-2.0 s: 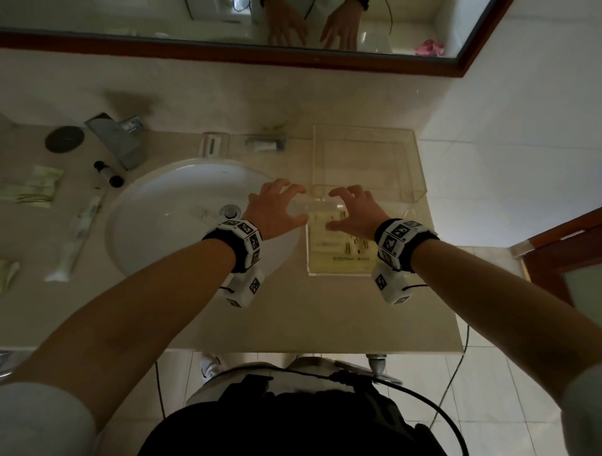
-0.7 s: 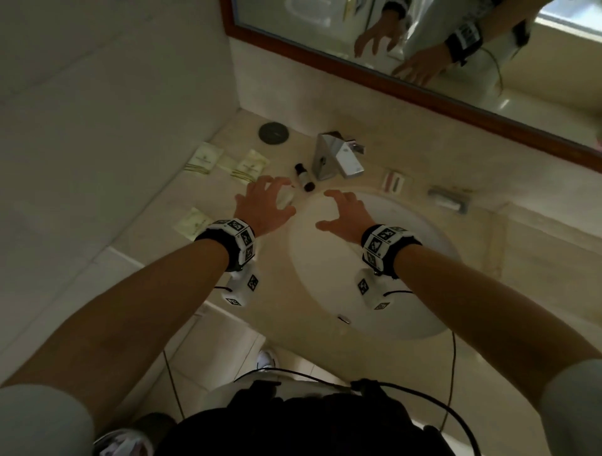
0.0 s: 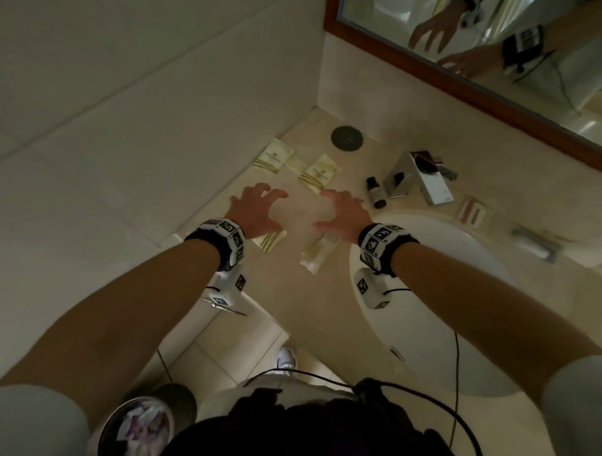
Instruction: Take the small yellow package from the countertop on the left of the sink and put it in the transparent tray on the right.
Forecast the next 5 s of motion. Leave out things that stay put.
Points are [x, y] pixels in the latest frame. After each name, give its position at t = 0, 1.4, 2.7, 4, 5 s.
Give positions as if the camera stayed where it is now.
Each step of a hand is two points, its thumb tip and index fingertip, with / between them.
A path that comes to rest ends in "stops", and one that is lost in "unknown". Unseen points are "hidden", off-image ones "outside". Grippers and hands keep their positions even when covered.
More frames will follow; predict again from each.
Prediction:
small yellow striped packet: [268, 240] [315, 213] [349, 206] [401, 248] [546, 344]
small yellow striped packet: [320, 173] [320, 173] [324, 173] [382, 211] [530, 306]
left hand: [281, 225]/[284, 193] [319, 206]/[312, 209] [324, 178]/[310, 158] [385, 213]/[378, 212] [530, 303]/[518, 305]
right hand: [313, 225]/[324, 192] [324, 204]/[323, 197] [361, 196]/[362, 200] [413, 242]/[410, 245] [568, 343]/[559, 342]

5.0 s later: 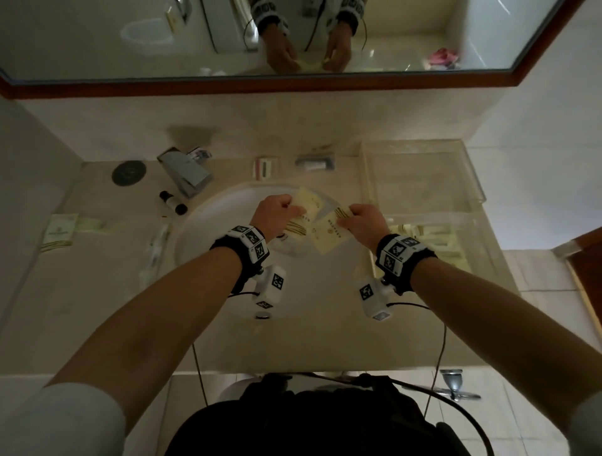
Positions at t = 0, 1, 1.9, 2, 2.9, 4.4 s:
small yellow striped packet: [330, 230] [436, 237] [431, 248] [431, 246] [430, 248] hidden
small yellow striped packet: [303, 212] [404, 218] [410, 218] [410, 218] [411, 222] [403, 233]
left hand: [303, 210]/[297, 217] [400, 214]/[395, 218] [408, 215]/[403, 215] [411, 216]/[401, 217] [414, 218]/[394, 223] [386, 247]/[395, 240]
right hand: [340, 219]/[340, 222] [464, 230]/[450, 223] [459, 240]/[446, 236] [455, 242]/[443, 233] [444, 259]/[431, 238] [406, 232]/[417, 234]

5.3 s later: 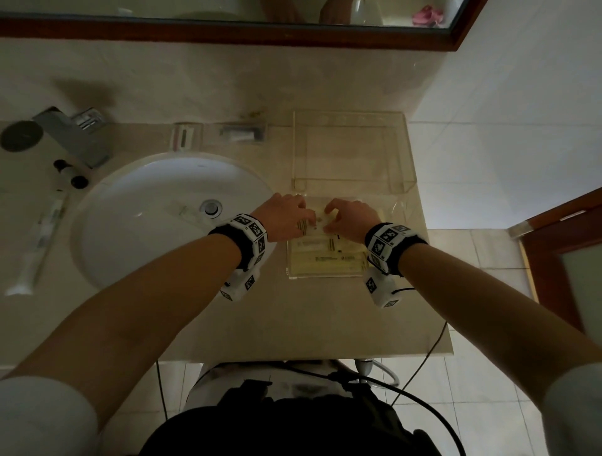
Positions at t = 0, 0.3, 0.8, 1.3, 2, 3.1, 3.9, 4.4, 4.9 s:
left hand: [303, 230]/[314, 219] [307, 228]/[315, 216] [278, 215]/[277, 181] [172, 207]/[167, 177] [42, 233]/[35, 206] outside outside outside outside
right hand: [324, 228]/[327, 212] [324, 226]/[328, 210] [309, 216]/[312, 182] [201, 210]/[208, 174] [83, 230]/[88, 197] outside outside outside outside/[20, 202]

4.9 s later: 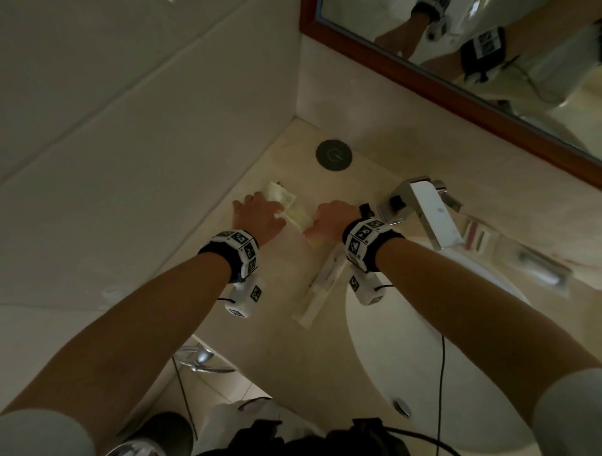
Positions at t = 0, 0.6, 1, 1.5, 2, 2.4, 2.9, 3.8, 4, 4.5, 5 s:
small yellow striped packet: [277, 197] [275, 199] [272, 206] [304, 209] [379, 260] [466, 323] [584, 399] outside outside outside outside
narrow yellow packet: [299, 216] [297, 214] [292, 223] [332, 232] [412, 303] [504, 357] outside outside outside outside outside
left hand: [281, 216]/[278, 207] [274, 211]/[259, 197] [268, 207]/[258, 212] [302, 212]/[289, 217] [382, 269]/[368, 269] [469, 329]/[451, 331] outside/[573, 397] outside outside outside outside
right hand: [303, 233]/[317, 223] [305, 227]/[315, 215] [297, 226]/[302, 225] [343, 237]/[343, 237] [426, 308]/[416, 297] [521, 374]/[506, 360] outside outside outside outside outside

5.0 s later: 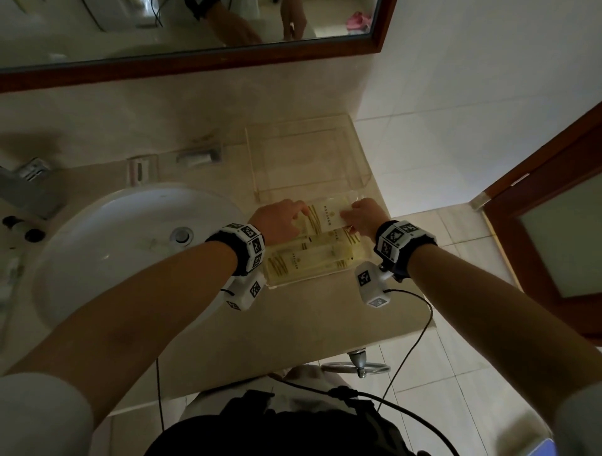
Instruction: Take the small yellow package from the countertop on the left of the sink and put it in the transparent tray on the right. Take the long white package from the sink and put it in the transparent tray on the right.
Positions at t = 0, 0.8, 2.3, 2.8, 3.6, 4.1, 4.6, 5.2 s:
small yellow striped packet: [325, 215] [318, 224] [282, 226] stops
long white package: [8, 287] [8, 287] [8, 287] [8, 287] [8, 287] [1, 285] [5, 297] [77, 262]
left hand: [299, 230]/[307, 215] [304, 232]/[305, 227] [258, 219]/[256, 193] [152, 228]/[144, 202] [4, 270]/outside [1, 284]/outside [19, 291]/[7, 297] [80, 267]/[79, 267]
right hand: [346, 214]/[345, 222] [324, 228]/[333, 212] [280, 218]/[285, 187] [187, 228]/[194, 191] [65, 267]/[73, 233] [60, 272]/[73, 240] [45, 272]/[61, 239] [102, 233]/[98, 235]

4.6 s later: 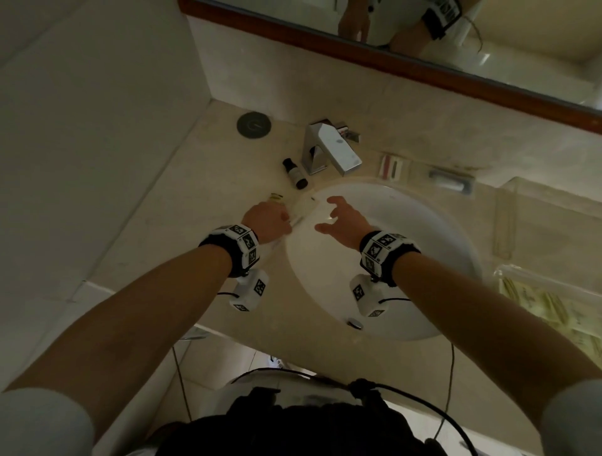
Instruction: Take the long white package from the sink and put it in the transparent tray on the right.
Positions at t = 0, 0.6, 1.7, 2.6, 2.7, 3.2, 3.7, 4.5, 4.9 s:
long white package: [282, 228] [343, 230] [337, 224] [343, 222] [344, 221] [359, 223] [388, 224] [520, 268] [530, 275]
long translucent white package: [389, 253] [389, 253] [366, 237] [381, 229] [385, 224] [399, 231] [440, 236] [594, 291] [581, 338]
left hand: [288, 227]/[282, 228] [343, 236]/[335, 233] [336, 234]/[331, 230] [343, 231]/[335, 233] [345, 229]/[334, 232] [357, 234]/[347, 235] [386, 234]/[377, 235] [509, 276]/[504, 277] [519, 284]/[508, 282]
right hand: [315, 224]/[328, 201] [372, 217]/[372, 218] [374, 245]/[379, 244] [390, 242]/[395, 249] [391, 240]/[396, 245] [388, 246]/[393, 243] [429, 252]/[433, 252] [583, 301]/[575, 297] [599, 344]/[590, 345]

